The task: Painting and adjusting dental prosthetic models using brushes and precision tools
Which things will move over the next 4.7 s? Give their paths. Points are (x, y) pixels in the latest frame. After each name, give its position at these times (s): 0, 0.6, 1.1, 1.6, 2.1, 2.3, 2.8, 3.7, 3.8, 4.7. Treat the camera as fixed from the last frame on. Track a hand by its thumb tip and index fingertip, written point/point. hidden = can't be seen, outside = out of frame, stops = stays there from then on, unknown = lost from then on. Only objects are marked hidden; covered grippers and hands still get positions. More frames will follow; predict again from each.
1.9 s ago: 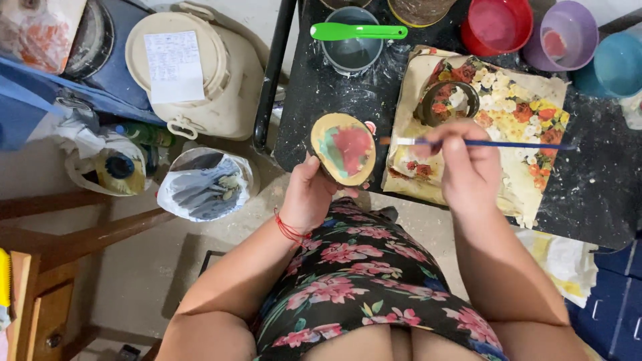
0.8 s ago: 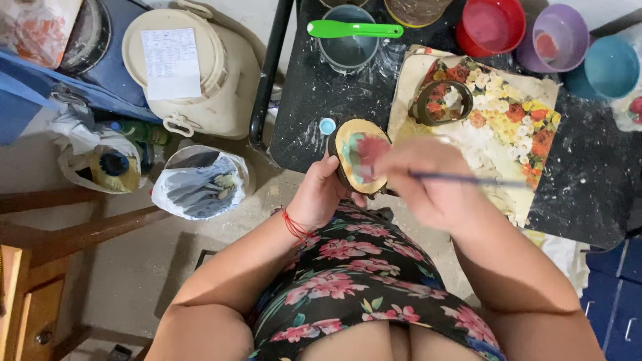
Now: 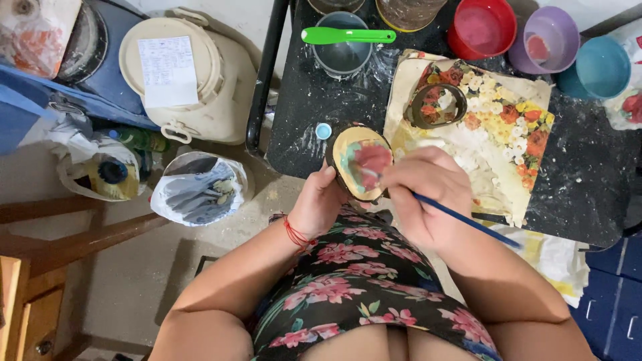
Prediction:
blue-handled paintbrush: (436, 206) (436, 210) (425, 140) (437, 88) (464, 150) (443, 156) (457, 98) (447, 146) (447, 184) (452, 252)
dental model with pink palate in flask base: (362, 163) (364, 166) (370, 167) (371, 172) (372, 173) (373, 175) (372, 182) (364, 184) (359, 178) (362, 162)
left hand: (336, 170)/(354, 143) (335, 171)/(357, 149) (340, 170)/(363, 147) (341, 176)/(361, 150) (343, 174)/(368, 151) (346, 176)/(369, 152) (345, 179)/(369, 154) (336, 177)/(364, 165) (329, 174)/(360, 163) (338, 177)/(353, 141)
right hand: (392, 185)/(382, 187) (392, 189)/(383, 189) (385, 147)/(376, 162) (396, 109)/(385, 119) (393, 141)/(386, 153) (383, 154)/(375, 161) (413, 114)/(406, 133) (434, 139)/(422, 152) (430, 177)/(425, 187) (419, 225)/(400, 211)

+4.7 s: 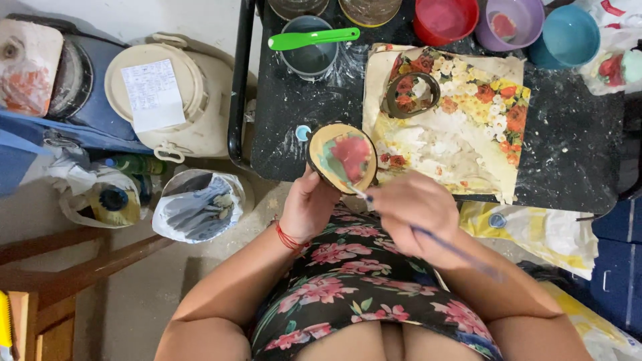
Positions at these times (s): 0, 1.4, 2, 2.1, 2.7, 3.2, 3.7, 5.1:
blue-handled paintbrush: (423, 232) (507, 156) (300, 204) (242, 222) (34, 319) (87, 355) (323, 167) (292, 232)
dental model with pink palate in flask base: (343, 158) (468, 151) (458, 161) stops
brass flask ring: (412, 95) (442, 74) (268, 207) (201, 233) outside outside (134, 254) (188, 191)
left hand: (317, 175)/(328, 139) (436, 105)/(425, 43) (228, 193)/(250, 160) (183, 225)/(193, 189) (106, 350)/(92, 297) outside/(27, 340) (94, 257)/(132, 229) (241, 233)/(212, 141)
right hand: (391, 211)/(368, 199) (473, 169)/(495, 135) (265, 236)/(283, 194) (221, 259)/(223, 218) (76, 352)/(11, 321) outside/(64, 360) (300, 168)/(295, 162) (255, 217)/(252, 216)

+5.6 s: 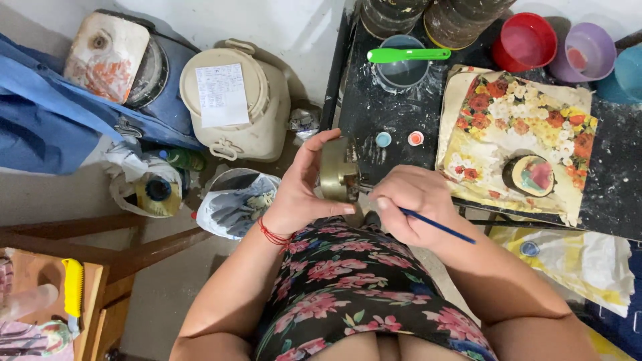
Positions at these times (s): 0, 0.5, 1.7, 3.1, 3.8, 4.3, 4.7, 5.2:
blue-handled paintbrush: (413, 215) (421, 213) (394, 173) (424, 194) (410, 202) (419, 220) (418, 218) (413, 235)
brass flask ring: (339, 170) (338, 172) (353, 182) (345, 171) (347, 175) (347, 176) (349, 182) (352, 193)
left hand: (356, 214)/(335, 132) (355, 210)/(334, 135) (350, 218)/(349, 149) (342, 198)/(341, 145) (346, 203)/(343, 143) (353, 221)/(341, 140) (357, 231)/(341, 142) (360, 236)/(346, 153)
right hand: (380, 194)/(373, 206) (382, 198)/(370, 204) (356, 227)/(372, 158) (392, 182)/(381, 185) (379, 190)/(369, 197) (395, 207)/(381, 208) (397, 202)/(383, 203) (383, 219)/(378, 224)

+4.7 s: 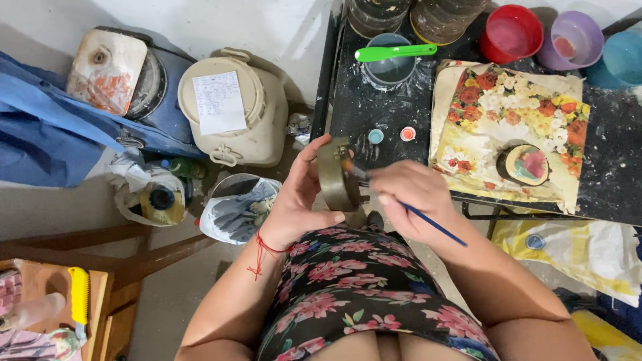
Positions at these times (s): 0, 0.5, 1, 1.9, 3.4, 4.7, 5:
blue-handled paintbrush: (405, 206) (402, 223) (434, 211) (424, 148) (403, 192) (426, 201) (407, 206)
brass flask ring: (338, 174) (341, 185) (338, 181) (325, 166) (339, 175) (341, 181) (344, 184)
left hand: (348, 222)/(329, 136) (352, 227)/(333, 146) (349, 219)/(329, 148) (313, 166)/(323, 156) (322, 164)/(341, 156) (333, 184)/(340, 151) (342, 206)/(337, 144)
right hand: (384, 190)/(371, 193) (371, 209)/(368, 214) (404, 200)/(393, 202) (410, 139)/(404, 114) (374, 182)/(370, 187) (391, 186)/(380, 183) (377, 188)/(368, 186)

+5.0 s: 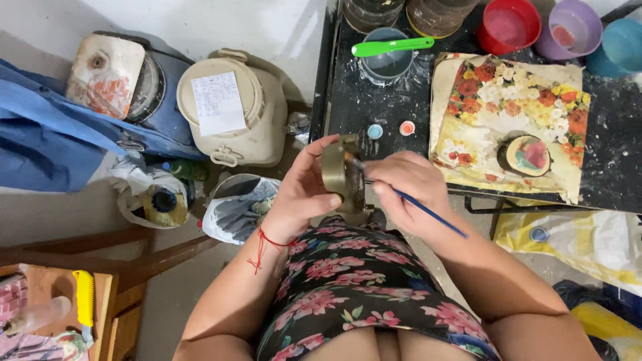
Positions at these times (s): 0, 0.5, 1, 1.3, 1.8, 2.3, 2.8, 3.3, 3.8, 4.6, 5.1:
blue-handled paintbrush: (406, 198) (424, 210) (465, 226) (522, 252) (604, 332) outside outside outside outside outside outside
dental model with pink palate in flask base: (527, 155) (527, 155) (527, 155) (527, 155) (527, 155) (527, 155) (565, 166) hidden hidden hidden hidden
brass flask ring: (343, 178) (353, 186) (385, 194) (444, 182) (567, 163) (536, 158) (561, 164) outside hidden hidden hidden
left hand: (342, 200)/(335, 138) (361, 225)/(349, 150) (381, 221)/(385, 167) (440, 205)/(459, 150) (545, 180)/(578, 144) (532, 176)/(554, 144) (573, 189)/(597, 153) (641, 138)/outside (632, 150)/outside outside unknown
right hand: (376, 180)/(367, 179) (394, 193)/(386, 191) (430, 210)/(417, 209) (514, 232)/(502, 216) (596, 309)/(585, 299) outside/(630, 332) outside outside outside outside outside

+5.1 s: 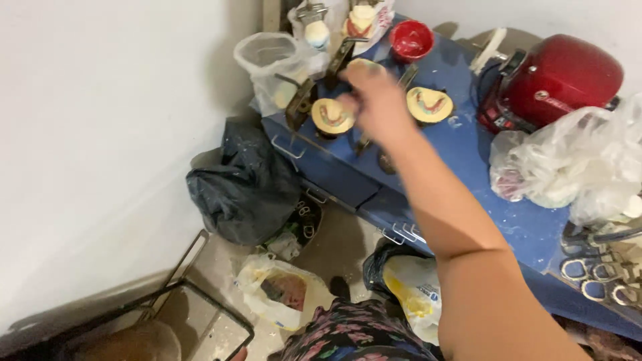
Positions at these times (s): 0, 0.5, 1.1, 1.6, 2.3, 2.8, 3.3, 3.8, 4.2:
blue-handled paintbrush: (402, 126) (442, 73) (398, 185) (434, 162) (451, 105) (453, 111) (468, 152) (290, 341) outside
dental model with U-shaped denture in flask base: (429, 104) (417, 104) (361, 216) (314, 243) (321, 246) (318, 250) (282, 304) outside outside
brass flask ring: hidden hidden (426, 104) (426, 104) (426, 104) (426, 104) (453, 110) (275, 321) outside
right hand: (337, 100)/(341, 73) (418, 131)/(420, 82) (376, 212)/(376, 192) (425, 159)/(419, 158) (443, 107)/(441, 108) (436, 106)/(434, 105) (444, 137)/(447, 130) (281, 357)/(274, 338) outside

